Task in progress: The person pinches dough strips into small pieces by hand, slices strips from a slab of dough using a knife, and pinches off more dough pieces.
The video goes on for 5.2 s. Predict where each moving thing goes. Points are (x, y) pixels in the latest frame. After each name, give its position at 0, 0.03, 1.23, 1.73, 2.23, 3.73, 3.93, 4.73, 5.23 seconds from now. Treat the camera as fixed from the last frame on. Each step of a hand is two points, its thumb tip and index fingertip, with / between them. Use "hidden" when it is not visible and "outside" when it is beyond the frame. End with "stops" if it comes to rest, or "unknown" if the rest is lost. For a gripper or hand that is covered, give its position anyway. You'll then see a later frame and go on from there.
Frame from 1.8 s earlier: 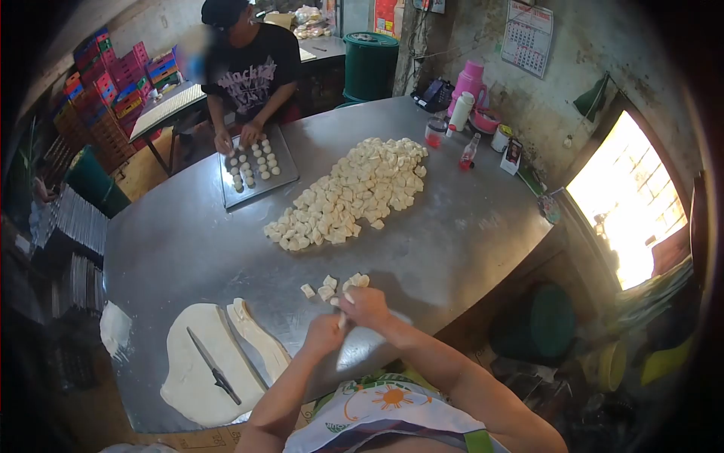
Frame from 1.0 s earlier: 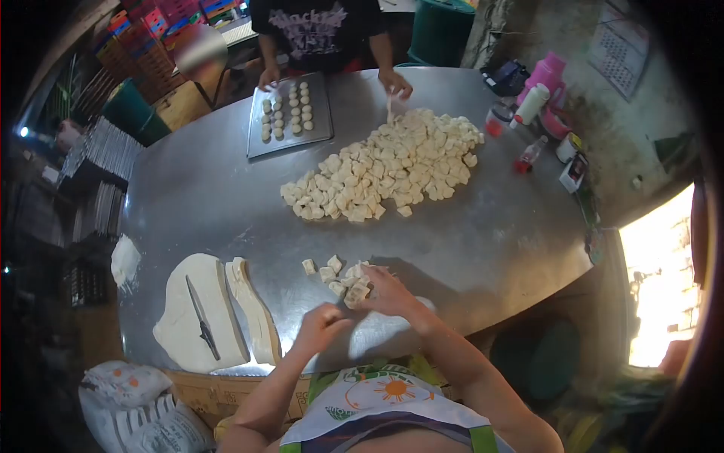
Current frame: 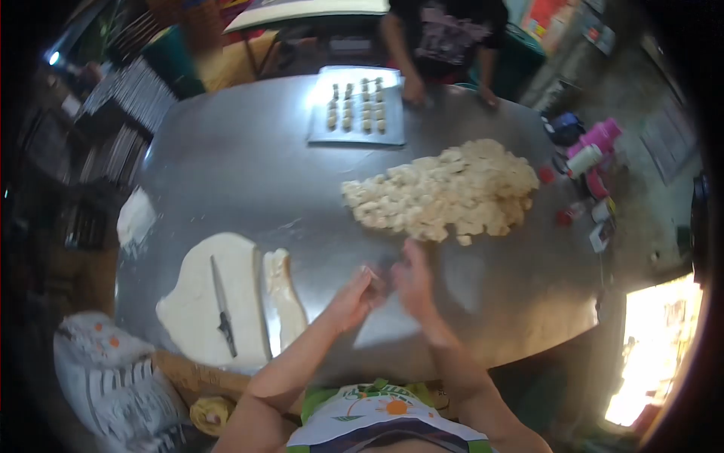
long dough strip: (287, 304) (287, 304) (324, 321) (313, 344) (343, 347) (346, 370) (346, 365) (340, 361) (343, 359)
left hand: (379, 289)/(373, 270) (367, 298)/(363, 282) (313, 318)/(297, 305) (250, 274)/(244, 268) (325, 361)/(313, 352) (455, 333)/(461, 324) (442, 346)/(446, 338) (455, 345)/(464, 333) (462, 356)/(470, 353)
right hand: (395, 270)/(405, 249) (374, 286)/(376, 268) (348, 341)/(347, 316) (382, 376)/(382, 369) (457, 324)/(464, 311) (469, 351)/(479, 339) (455, 331)/(463, 326) (461, 315)/(472, 307) (452, 317)/(460, 309)

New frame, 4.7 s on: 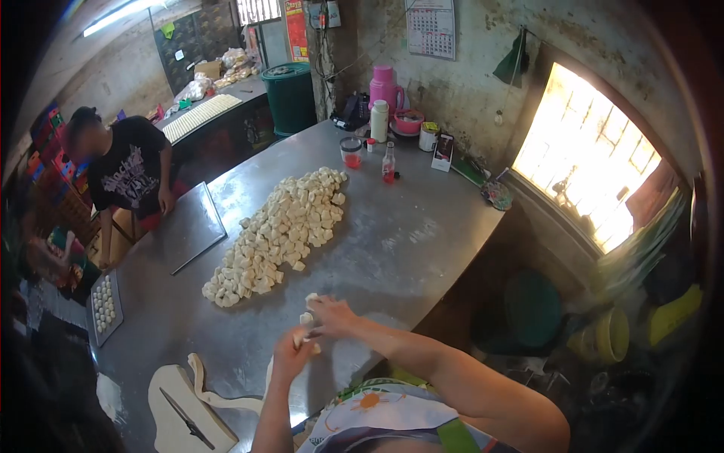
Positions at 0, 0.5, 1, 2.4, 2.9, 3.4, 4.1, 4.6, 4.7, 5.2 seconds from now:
long dough strip: (249, 403) (244, 397) (286, 340) (313, 294) (309, 315) (306, 306) (308, 305) (291, 339) (278, 365) (258, 405)
left hand: (310, 344)/(311, 331) (320, 348)/(325, 341) (336, 310)/(336, 309) (350, 282)/(347, 285) (351, 307)/(347, 308) (345, 298)/(341, 299) (350, 294)/(344, 288) (345, 289)/(305, 265) (333, 309)/(310, 286) (322, 347)/(322, 337)
right hand: (312, 320)/(316, 308) (317, 326)/(323, 316) (405, 319)/(407, 329) (446, 148)/(460, 140) (440, 149)/(448, 141) (440, 143)/(449, 139) (425, 169)/(428, 164) (342, 285)/(334, 282) (332, 297)/(325, 292) (307, 335)/(310, 327)

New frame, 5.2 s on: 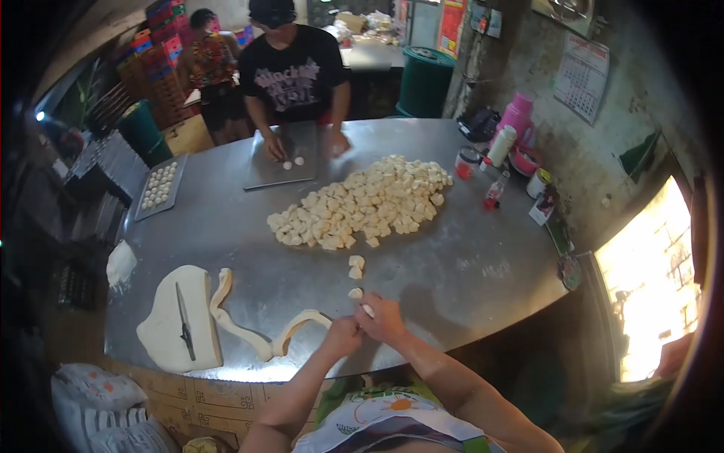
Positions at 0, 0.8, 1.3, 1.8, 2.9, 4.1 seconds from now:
long dough strip: (268, 350) (274, 360) (260, 352) (250, 344) (241, 337) (240, 336)
left hand: (360, 328)/(364, 319) (369, 337)/(375, 325) (339, 333)/(345, 322) (324, 310)/(326, 297) (318, 333)/(319, 331) (327, 344)/(330, 329)
right hand: (354, 311)/(361, 305) (374, 315)/(379, 306) (337, 316)/(346, 308) (324, 318)/(325, 295) (312, 319)/(322, 314) (337, 322)/(339, 309)

